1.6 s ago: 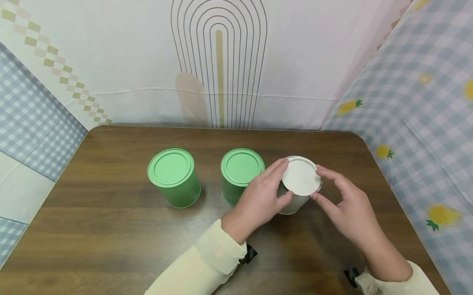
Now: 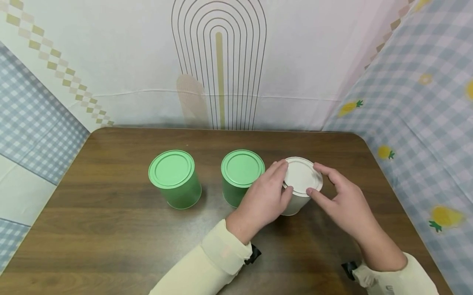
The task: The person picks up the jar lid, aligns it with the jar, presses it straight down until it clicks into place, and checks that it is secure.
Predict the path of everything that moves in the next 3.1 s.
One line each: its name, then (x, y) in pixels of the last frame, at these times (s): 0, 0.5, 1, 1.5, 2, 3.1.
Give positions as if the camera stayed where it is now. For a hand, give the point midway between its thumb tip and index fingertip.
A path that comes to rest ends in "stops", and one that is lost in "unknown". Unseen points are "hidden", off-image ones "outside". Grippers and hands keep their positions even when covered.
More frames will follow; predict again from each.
left hand: (290, 175) (290, 175) (294, 177) (293, 174) (294, 174) (296, 194)
right hand: (311, 177) (310, 178) (311, 179) (308, 180) (309, 179) (311, 193)

